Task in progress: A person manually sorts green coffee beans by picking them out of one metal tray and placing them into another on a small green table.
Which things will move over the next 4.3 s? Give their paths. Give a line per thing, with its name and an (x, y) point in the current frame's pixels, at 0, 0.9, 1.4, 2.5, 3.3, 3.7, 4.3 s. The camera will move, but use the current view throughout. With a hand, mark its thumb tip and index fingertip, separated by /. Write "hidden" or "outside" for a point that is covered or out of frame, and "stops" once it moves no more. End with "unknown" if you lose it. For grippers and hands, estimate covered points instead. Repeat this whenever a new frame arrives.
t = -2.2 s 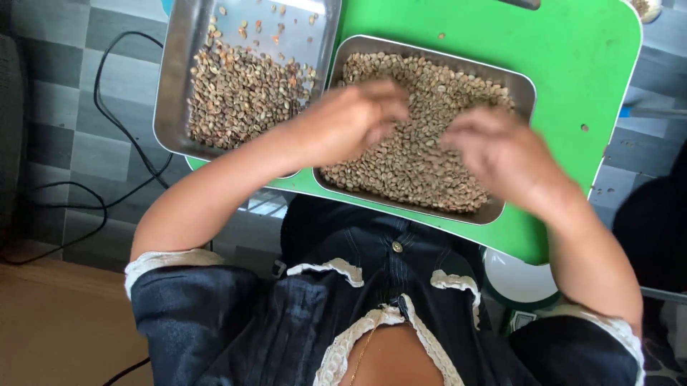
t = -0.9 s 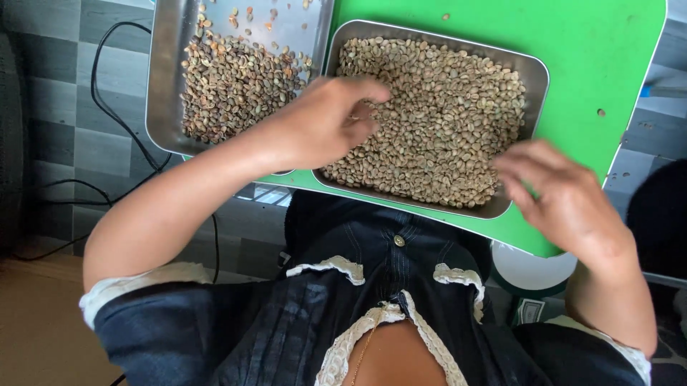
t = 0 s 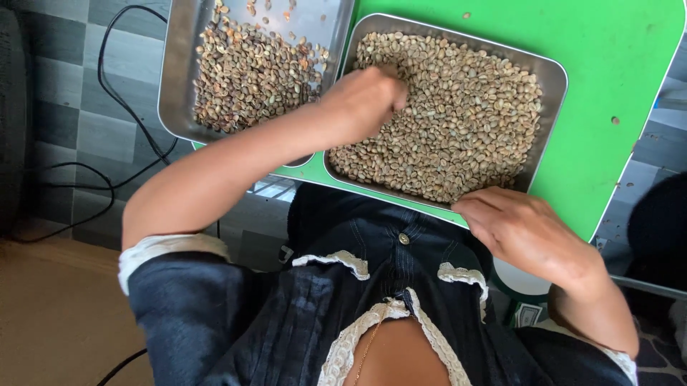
left hand: (376, 104)/(391, 109) (374, 91)/(381, 89) (380, 64)/(403, 68) (375, 54)/(392, 61) (358, 51)/(387, 41) (379, 61)/(400, 65) (420, 117)/(422, 124)
right hand: (473, 224)/(461, 208) (446, 202)/(420, 181) (474, 109)/(471, 115) (533, 92)/(504, 71) (429, 133)/(435, 124) (474, 149)/(470, 148) (507, 118)/(504, 102)

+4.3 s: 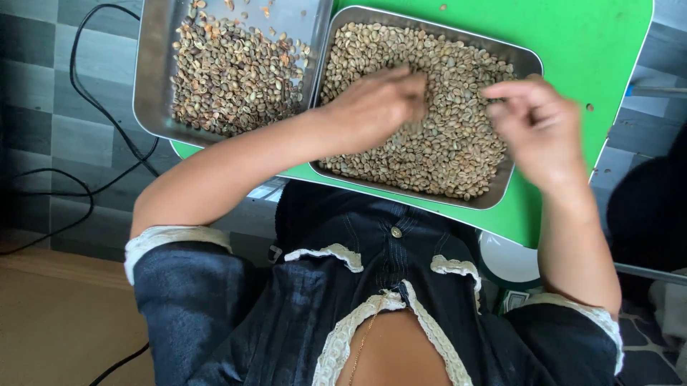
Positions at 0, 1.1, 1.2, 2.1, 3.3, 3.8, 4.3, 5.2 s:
left hand: (407, 113)/(410, 120) (394, 73)/(432, 81) (403, 89)/(415, 106) (309, 44)/(327, 43) (327, 70)/(333, 66) (357, 50)/(356, 57) (393, 105)/(382, 107) (306, 60)/(334, 65)
right hand: (493, 111)/(489, 94) (551, 70)/(542, 59) (532, 76)/(524, 47) (440, 164)/(435, 137) (509, 138)/(507, 130) (502, 125)/(490, 120) (409, 61)/(390, 85) (303, 147)/(285, 91)

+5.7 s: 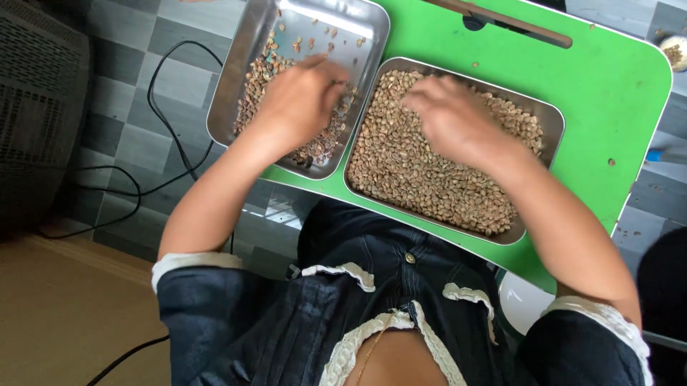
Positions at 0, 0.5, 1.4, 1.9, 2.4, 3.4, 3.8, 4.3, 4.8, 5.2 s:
left hand: (335, 89)/(341, 81) (391, 85)/(414, 86) (388, 79)/(381, 96) (345, 101)/(363, 92) (371, 112)/(371, 122) (399, 114)/(413, 112) (401, 78)/(427, 72) (373, 109)/(393, 99) (236, 64)/(225, 22) (226, 68)/(230, 26)
right hand: (442, 113)/(402, 101) (501, 185)/(465, 166) (503, 183)/(492, 160) (494, 149)/(485, 130) (514, 170)/(506, 152) (488, 193)/(446, 170) (523, 173)/(516, 149) (507, 129)/(496, 119) (486, 128)/(470, 109) (460, 139)/(447, 130)

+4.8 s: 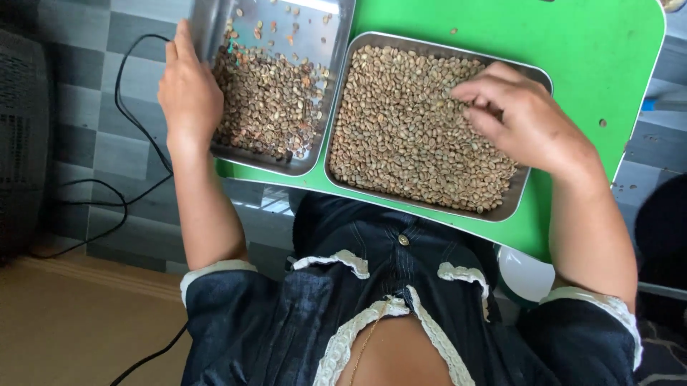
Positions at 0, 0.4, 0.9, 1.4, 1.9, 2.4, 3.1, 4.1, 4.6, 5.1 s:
metal tray with fewer, darker reject beans: (270, 73) (273, 73) (284, 72) (284, 84) (284, 90) stops
metal tray full of green coffee beans: (438, 125) (438, 125) (438, 125) (448, 132) (451, 135) (463, 128) stops
left hand: (200, 66)/(179, 23) (190, 73)/(185, 25) (198, 69)/(199, 12) (210, 96)/(198, 44) (385, 15)/(380, 22) (407, 42)/(421, 42) (394, 71)/(401, 86) (387, 82)/(413, 88) (449, 150)/(452, 141) (404, 114)/(430, 123)
right hand: (472, 110)/(453, 91) (447, 123)/(432, 114) (434, 123)/(422, 116) (517, 78)/(512, 63) (513, 76)/(509, 66) (454, 82)/(452, 84) (446, 127)/(454, 139) (552, 162)/(483, 152) (530, 178)/(519, 167) (521, 173)/(510, 161)

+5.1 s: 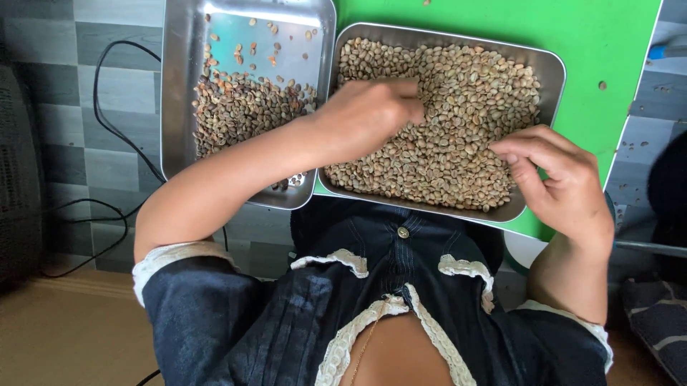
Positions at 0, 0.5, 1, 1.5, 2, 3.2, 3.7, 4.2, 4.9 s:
left hand: (380, 106)/(409, 113) (370, 86)/(369, 84) (362, 48)/(380, 44) (340, 63)/(360, 54) (353, 62)/(392, 75) (282, 118)/(290, 112) (232, 129)/(234, 134) (333, 152)/(333, 149) (212, 110)/(213, 116)
right hand: (509, 157)/(496, 146) (507, 153)/(494, 145) (414, 147)/(407, 136) (491, 134)/(472, 123) (396, 85)/(386, 78) (349, 127)/(355, 133) (302, 98)/(298, 110) (457, 100)/(443, 73) (475, 142)/(460, 136)

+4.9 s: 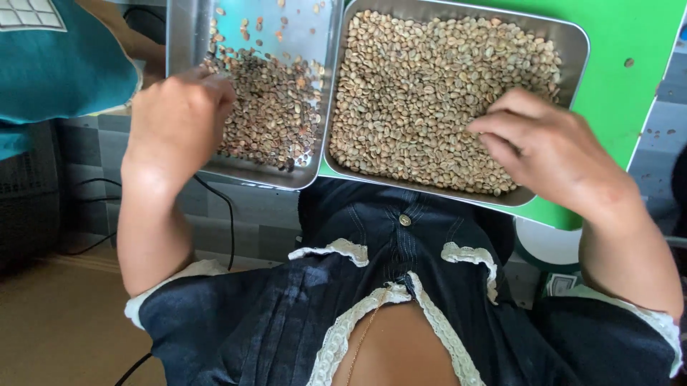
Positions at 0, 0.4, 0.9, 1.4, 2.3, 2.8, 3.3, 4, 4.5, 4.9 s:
left hand: (217, 97)/(217, 103) (396, 95)/(402, 113) (416, 101)/(413, 117) (279, 65)/(275, 67) (346, 59)/(359, 59) (361, 41)/(374, 48) outside (343, 24)/(363, 15) (369, 87)/(407, 46) (464, 103)/(491, 69)
right hand: (489, 133)/(473, 126) (489, 129)/(460, 132) (489, 140)/(462, 130) (468, 168)/(456, 141) (535, 84)/(529, 51) (459, 54)/(444, 53) (332, 43)/(316, 43) (473, 145)/(459, 136) (584, 122)/(575, 93) (572, 143)/(560, 117)

